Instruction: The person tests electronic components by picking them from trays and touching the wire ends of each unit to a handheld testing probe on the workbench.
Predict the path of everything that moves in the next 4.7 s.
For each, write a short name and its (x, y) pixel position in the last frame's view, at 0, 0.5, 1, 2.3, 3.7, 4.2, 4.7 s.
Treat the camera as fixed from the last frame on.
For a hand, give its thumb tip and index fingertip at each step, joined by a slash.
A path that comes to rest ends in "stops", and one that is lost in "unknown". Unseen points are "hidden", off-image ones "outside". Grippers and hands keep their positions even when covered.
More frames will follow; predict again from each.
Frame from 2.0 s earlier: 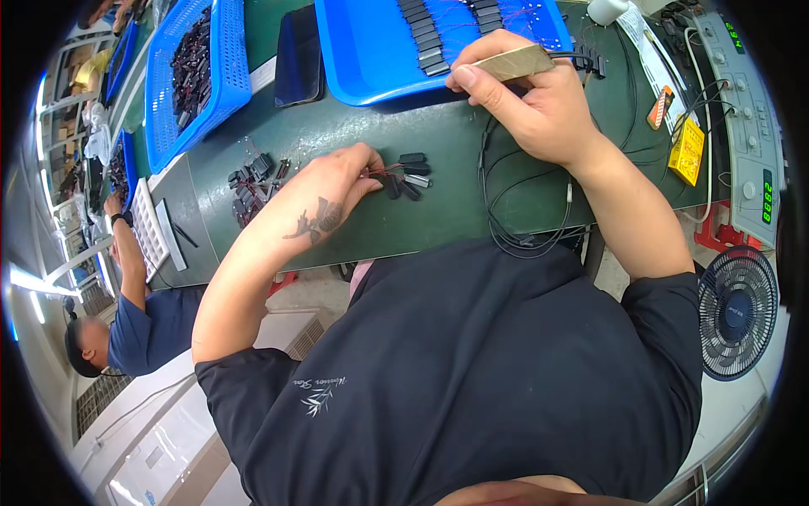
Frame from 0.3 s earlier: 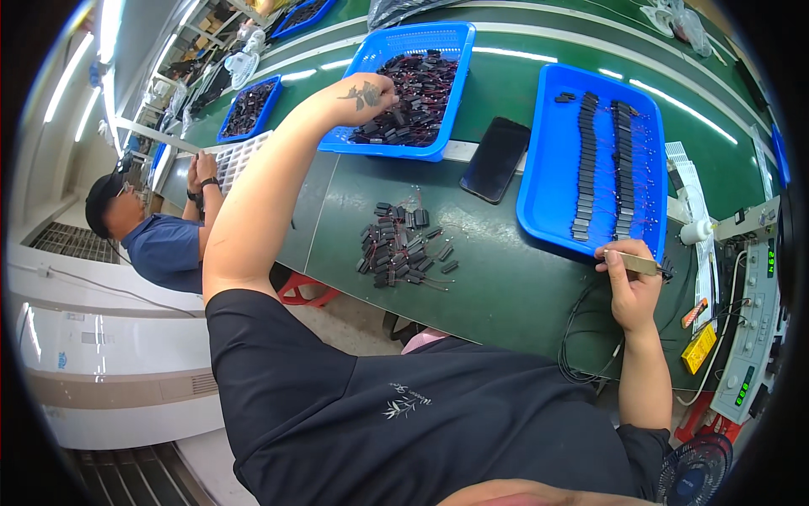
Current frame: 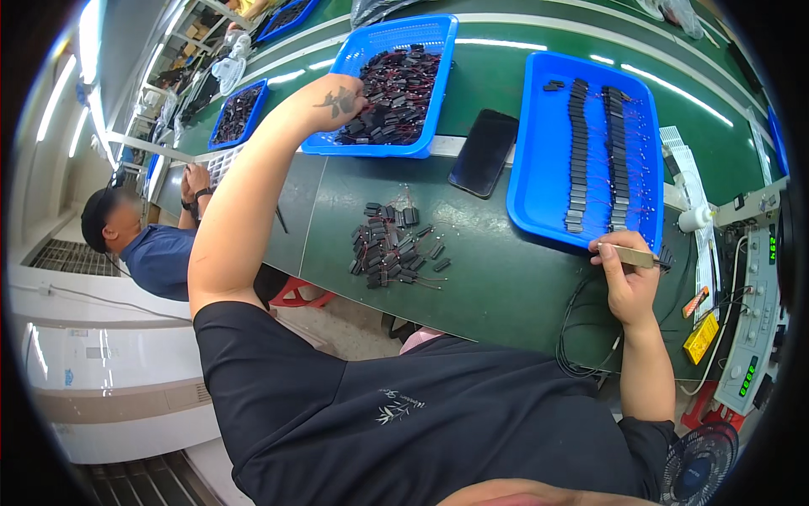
tape-wrapped testing probe: (631, 257) (626, 257) (618, 255) (708, 254) hidden (710, 245) (710, 244)
bunch of black wired components: (574, 221) (574, 221) (574, 221) (611, 214) (616, 207) stops
left hand: (367, 102)/(358, 107) (416, 119)/(398, 126) (511, 84)/(514, 71) (605, 234)/(618, 206) (617, 227)/(620, 202) (617, 228)/(619, 209) (620, 229)/(618, 215)
right hand: (603, 247)/(600, 244) (599, 249)/(596, 246) (598, 248)/(596, 246) (702, 234)/(698, 218) unknown

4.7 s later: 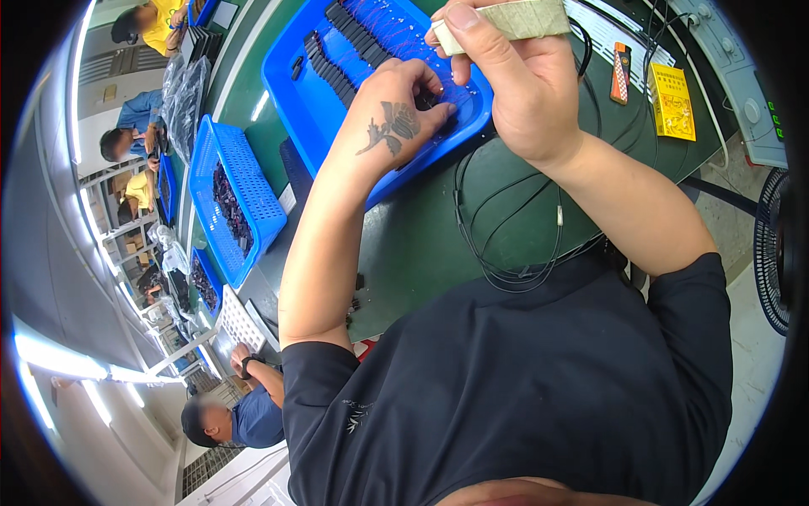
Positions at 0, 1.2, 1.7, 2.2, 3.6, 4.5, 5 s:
tape-wrapped testing probe: (506, 22) (497, 29) (446, 160) (434, 203) (470, 221) (439, 183) (431, 179)
bunch of black wired components: (426, 100) (403, 117) (373, 166) (394, 220) (388, 271) (403, 257) (408, 261)
left hand: (448, 112)/(435, 102) (400, 102)/(399, 101) (366, 160)/(365, 150) (392, 208)/(389, 191) (405, 249)/(429, 215) (422, 237)/(437, 235) (413, 238)/(427, 238)
right hand: (458, 17)/(438, 16) (450, 17)/(427, 20) (402, 169)/(371, 121) (399, 239)/(381, 216) (445, 235)/(425, 195) (420, 146)/(423, 181) (416, 207)/(410, 197)

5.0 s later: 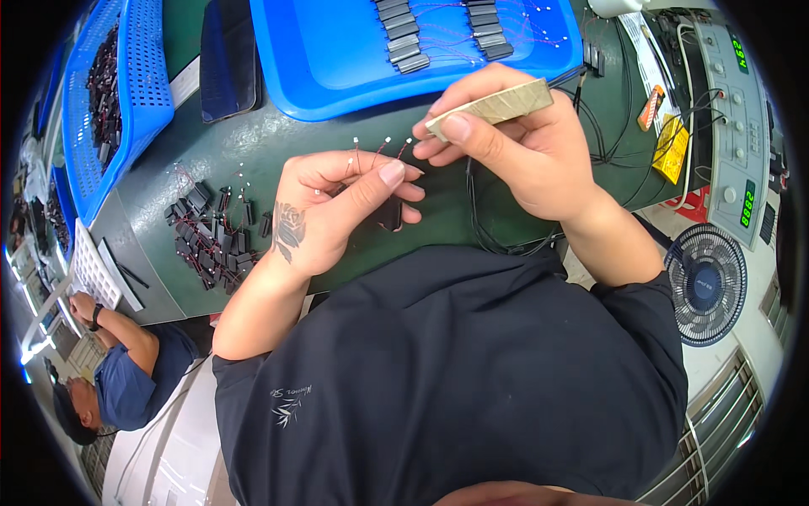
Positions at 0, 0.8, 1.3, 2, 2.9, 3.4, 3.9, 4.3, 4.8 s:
tape-wrapped testing probe: (493, 108) (482, 119) (486, 126) (492, 137) (483, 122) stops
bunch of black wired components: (388, 210) (390, 211) (390, 211) (338, 169) (382, 206) (383, 205) hidden hidden hidden
left hand: (397, 175)/(411, 181) (401, 165)/(412, 176) (400, 169)/(411, 179) (342, 125)/(363, 127) (404, 157)/(416, 155) (408, 159)/(417, 152) unknown

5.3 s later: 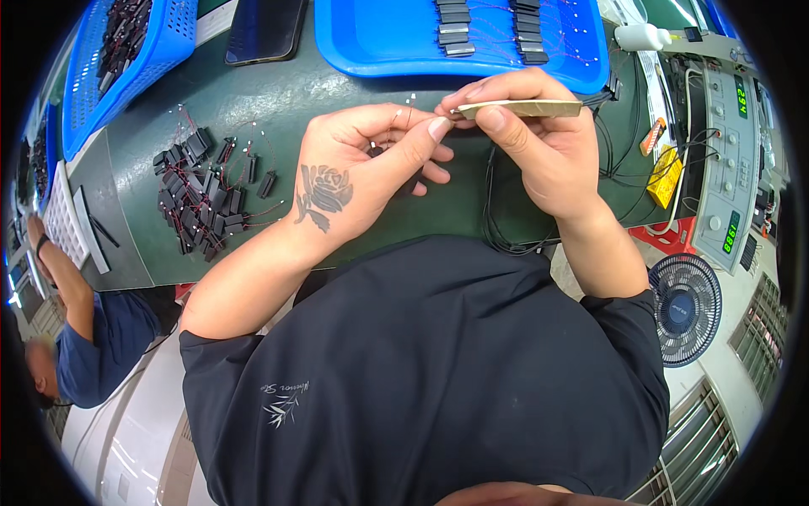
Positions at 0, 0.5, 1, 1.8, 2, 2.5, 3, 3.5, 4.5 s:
tape-wrapped testing probe: (522, 109) (523, 138) (498, 124) (517, 120) (514, 119) (512, 130) (570, 111) (556, 106) (530, 111)
bunch of black wired components: (401, 177) (345, 137) (354, 157) (382, 166) (382, 165) (383, 168) (361, 143) (365, 144) (389, 144)
black wired component: hidden (391, 153) (399, 180) (399, 180) (399, 180) (399, 180) (399, 180) (399, 180) hidden
black wired component: hidden hidden hidden hidden hidden hidden (455, 139) (463, 172) (455, 159)
left hand: (441, 135)/(445, 136) (385, 109)/(389, 118) (378, 99)/(406, 106) (432, 141)/(442, 143) (431, 141)/(440, 145) (432, 145)/(442, 153) (407, 110)/(421, 114) (365, 99)/(403, 81) (438, 118)/(451, 115)
right hand: (484, 118)/(475, 101) (486, 148)/(474, 138) (451, 147)/(442, 129) (475, 127)/(463, 111) (474, 126)/(461, 110) (461, 131)/(454, 120) (560, 107)/(534, 86) (530, 106)/(507, 87) (493, 109)/(475, 87)

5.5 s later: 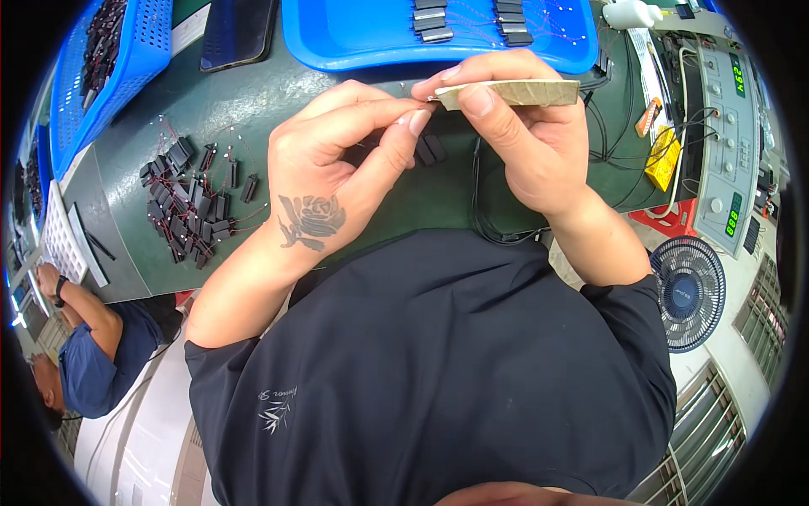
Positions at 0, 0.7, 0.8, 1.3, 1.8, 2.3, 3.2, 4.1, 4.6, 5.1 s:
tape-wrapped testing probe: (511, 94) (505, 87) (505, 90) (502, 95) (538, 98) (535, 73) (502, 102) (492, 98) (493, 100) (491, 107)
bunch of black wired components: (364, 148) (359, 148) (359, 149) (358, 151) (355, 151) (339, 136) (364, 154) stops
left hand: (416, 126)/(424, 114) (410, 126)/(423, 116) (410, 126)/(423, 116) (410, 129)/(422, 119) (417, 124)/(426, 131) (375, 91)/(389, 71) (416, 137)/(412, 131) stops
right hand: (469, 98)/(450, 79) (463, 98)/(443, 80) (464, 97)/(445, 80) (459, 103)/(441, 89) (499, 106)/(474, 85) (506, 72)/(474, 60) (460, 116)/(436, 99) (448, 118)/(433, 103) (449, 120)/(434, 102) unknown

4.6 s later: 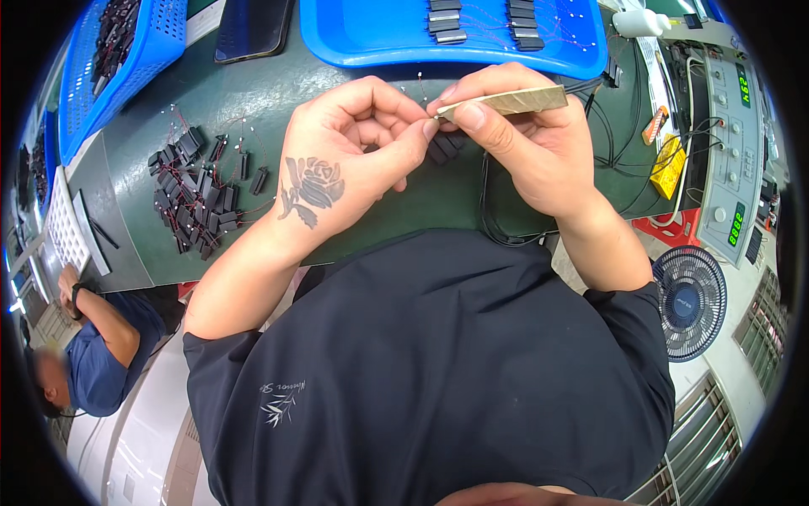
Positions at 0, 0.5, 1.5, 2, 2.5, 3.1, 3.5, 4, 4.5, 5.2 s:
tape-wrapped testing probe: (504, 102) (502, 109) (498, 123) (459, 131) (491, 109) (555, 116) (548, 94) (550, 109) (554, 106) (561, 102)
bunch of black wired components: (375, 149) (374, 150) (439, 165) (439, 165) (439, 165) (439, 165) (439, 165) (439, 165) (439, 165) (429, 170)
black wired component: hidden hidden (391, 172) (391, 172) (391, 172) (391, 172) (326, 163) (329, 153) (382, 170) hidden
left hand: (428, 135)/(420, 129) (427, 134)/(419, 130) (395, 124)/(390, 120) (377, 116)/(372, 113) (366, 116)/(353, 124) (356, 156)/(337, 144) (325, 181)/(315, 167) (329, 166)/(325, 151) (357, 166)/(354, 158) (418, 122)/(389, 135)

